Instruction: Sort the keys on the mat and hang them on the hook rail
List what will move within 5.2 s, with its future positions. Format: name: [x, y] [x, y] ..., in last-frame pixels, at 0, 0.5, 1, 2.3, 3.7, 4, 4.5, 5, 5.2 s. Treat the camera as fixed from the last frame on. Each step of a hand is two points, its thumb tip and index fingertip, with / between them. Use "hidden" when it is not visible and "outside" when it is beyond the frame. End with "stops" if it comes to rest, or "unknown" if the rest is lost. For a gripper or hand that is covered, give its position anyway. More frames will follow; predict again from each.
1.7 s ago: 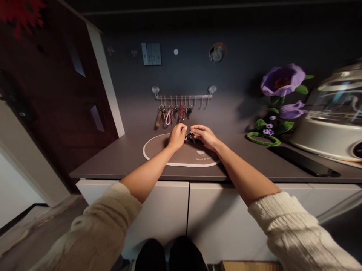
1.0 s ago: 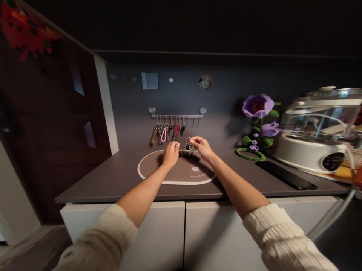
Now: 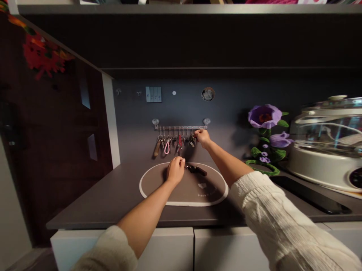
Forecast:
left hand: [184, 159]/[184, 163] [184, 160]/[184, 163] [183, 160]/[183, 163] [179, 165]/[181, 164] [180, 164]/[183, 163] [182, 162]/[184, 163] [185, 159]/[186, 160] stops

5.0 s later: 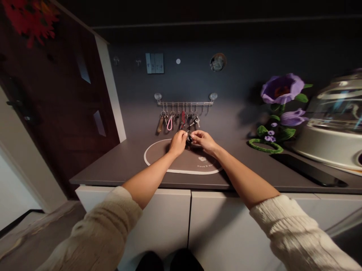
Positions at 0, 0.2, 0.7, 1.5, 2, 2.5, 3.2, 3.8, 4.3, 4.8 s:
black key with dark strap: [189, 140] [189, 140] [195, 134] [204, 122] stops
left hand: [186, 133]/[187, 137] [186, 133]/[187, 137] [186, 134]/[187, 137] [181, 134]/[183, 137] [179, 134]/[182, 136] [178, 134]/[180, 137] [174, 135]/[176, 136] [178, 143]/[181, 141] [180, 144]/[182, 144] [182, 141]/[183, 141]
right hand: [191, 136]/[192, 135] [191, 136]/[192, 136] [198, 128]/[200, 130] [208, 112]/[207, 111] [205, 113]/[204, 114] unknown

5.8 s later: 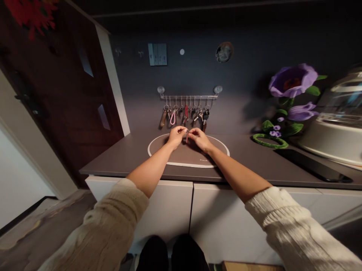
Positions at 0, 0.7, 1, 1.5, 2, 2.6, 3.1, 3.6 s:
small red key: [187, 137] [192, 135] [203, 127] [216, 112] [216, 114] [213, 112] stops
left hand: [186, 130]/[187, 130] [188, 129]/[188, 129] [188, 134]/[188, 136] [189, 137]/[189, 139] [189, 136]/[189, 139] [192, 133]/[186, 117] [176, 158]/[162, 127] [173, 145]/[160, 122]
right hand: [188, 134]/[190, 133] [194, 130]/[194, 132] [206, 121]/[205, 123] [218, 107]/[218, 106] [215, 110]/[216, 109] [216, 116]/[218, 112] [201, 152]/[215, 125] [204, 143]/[209, 123]

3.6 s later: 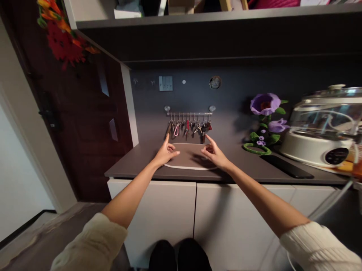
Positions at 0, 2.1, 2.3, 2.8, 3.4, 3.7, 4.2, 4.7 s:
keys with brown strap: [169, 128] hidden hidden [179, 146] hidden hidden hidden hidden
keys with pink loop: [177, 129] [187, 118] [186, 125] [182, 151] [176, 155] stops
black-headed keys: [193, 126] [193, 126] [193, 126] [193, 126] [191, 125] [191, 123] [194, 137] hidden
left hand: [179, 152]/[167, 134] [182, 111]/[182, 111] [182, 116]/[180, 116] [186, 137]/[184, 138] [182, 145]/[179, 147] [181, 145]/[180, 147] [175, 145]/[176, 145] [181, 135]/[179, 140]
right hand: [203, 150]/[206, 135] [198, 111]/[204, 109] [196, 117]/[200, 115] [189, 141]/[188, 137] [190, 126]/[193, 125] [191, 122]/[192, 123] [193, 137]/[193, 137] [192, 135]/[192, 144]

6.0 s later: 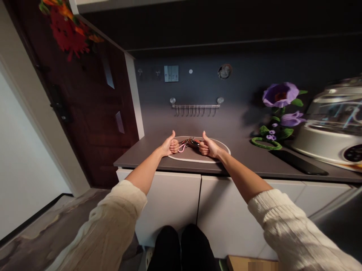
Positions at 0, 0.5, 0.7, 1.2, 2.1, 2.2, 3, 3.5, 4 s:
left hand: [173, 129]/[171, 144] [183, 135]/[182, 135] [184, 135]/[185, 136] [188, 140]/[187, 142] [181, 128]/[182, 130] [180, 126]/[182, 129] [180, 127]/[183, 128] [183, 128]/[183, 130] [188, 130]/[189, 130]
right hand: [203, 132]/[207, 145] [191, 132]/[191, 132] [193, 131]/[193, 129] [194, 136]/[193, 135] [191, 136]/[190, 136] [190, 135]/[189, 135] [187, 132]/[187, 134] [193, 126]/[192, 129] [193, 126]/[192, 128]

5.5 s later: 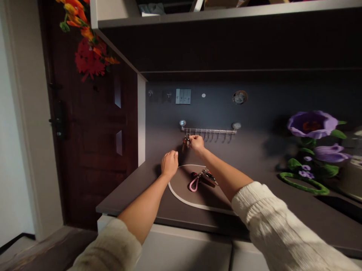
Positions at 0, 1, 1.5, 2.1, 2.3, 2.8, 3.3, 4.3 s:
keys with pink loop: [194, 184] [194, 184] [194, 184] [194, 184] [194, 184] [194, 184] [191, 183] [185, 169]
left hand: [176, 153]/[178, 157] [178, 154]/[178, 158] [180, 155]/[181, 158] [192, 165]/[193, 166] [191, 168]/[192, 169] [197, 174]/[194, 176] [195, 178]/[194, 178] [186, 159]/[187, 162]

